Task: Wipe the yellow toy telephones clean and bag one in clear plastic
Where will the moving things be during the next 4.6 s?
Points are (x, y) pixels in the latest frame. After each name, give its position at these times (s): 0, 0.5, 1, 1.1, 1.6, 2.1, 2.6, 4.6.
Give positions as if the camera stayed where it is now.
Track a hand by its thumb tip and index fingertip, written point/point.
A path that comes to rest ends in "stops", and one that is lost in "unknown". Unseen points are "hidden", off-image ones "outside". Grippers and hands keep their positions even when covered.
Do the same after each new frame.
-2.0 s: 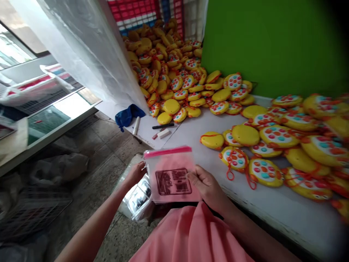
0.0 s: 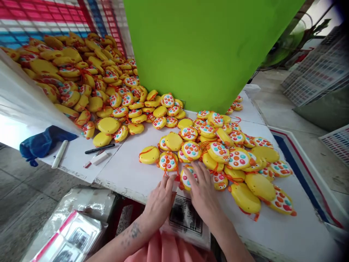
clear plastic bag with pink strip: (185, 213) (189, 217) (190, 217) (190, 218) (189, 220) (191, 221) (190, 218) (192, 212)
yellow toy telephone: (189, 177) (187, 178) (221, 187) (216, 187) (199, 185) (196, 198) (192, 212) (195, 218)
left hand: (171, 192)/(175, 177) (185, 195)/(186, 194) (193, 196)/(191, 196) (193, 198)/(193, 195) (192, 200)/(195, 197) (194, 201)/(194, 199) (189, 196)/(191, 199) (190, 189)/(187, 191)
right hand: (195, 184)/(185, 170) (193, 185)/(180, 168) (232, 184)/(232, 171) (230, 187)/(228, 172) (204, 185)/(203, 174) (216, 197)/(212, 190) (208, 193)/(205, 181) (267, 214)/(266, 203)

